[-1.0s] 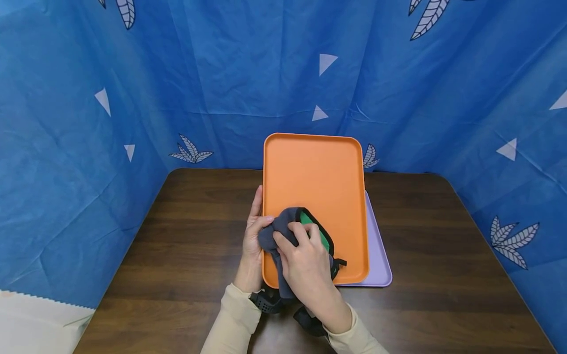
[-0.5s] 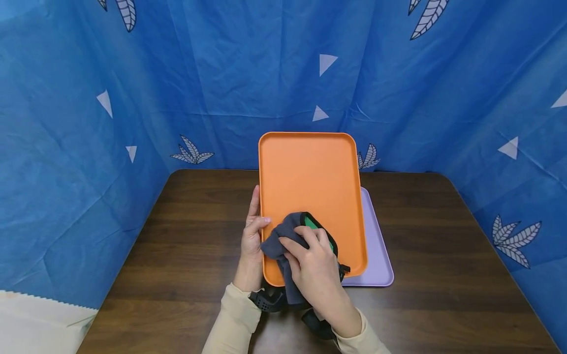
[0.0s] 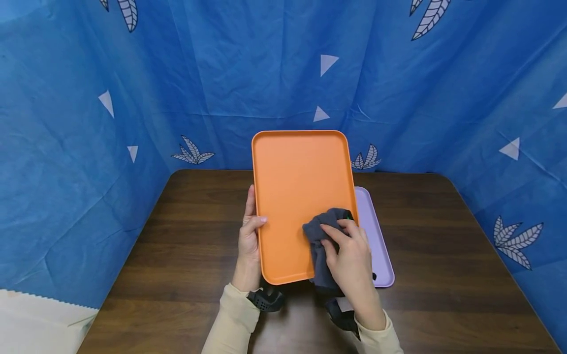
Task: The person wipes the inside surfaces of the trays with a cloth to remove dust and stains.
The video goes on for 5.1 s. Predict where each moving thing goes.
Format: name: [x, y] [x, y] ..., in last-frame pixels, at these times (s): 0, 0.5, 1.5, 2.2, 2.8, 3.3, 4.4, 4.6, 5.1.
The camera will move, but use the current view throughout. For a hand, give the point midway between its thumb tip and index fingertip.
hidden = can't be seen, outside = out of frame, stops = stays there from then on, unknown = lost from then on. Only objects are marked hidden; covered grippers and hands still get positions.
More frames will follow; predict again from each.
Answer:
dark gray and green cloth: [332, 246] [341, 247] [309, 260] [298, 263] [326, 255] [344, 252] [312, 264] [301, 269] [297, 279]
right hand: [323, 235] [335, 235] [294, 251] [279, 261] [313, 248] [339, 240] [298, 255] [283, 263] [275, 277]

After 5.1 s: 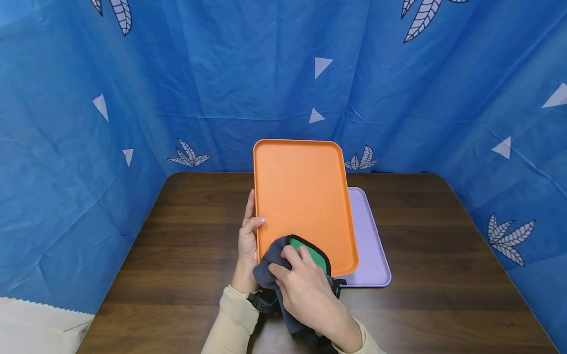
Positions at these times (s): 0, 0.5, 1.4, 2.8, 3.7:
orange tray: [304, 208] [303, 208] [299, 207] [268, 208] [253, 234]
dark gray and green cloth: [294, 279] [292, 283] [306, 281] [411, 252] [433, 256]
left hand: [258, 204] [258, 205] [255, 205] [219, 201] [214, 222]
right hand: [272, 278] [269, 282] [296, 265] [418, 230] [430, 238]

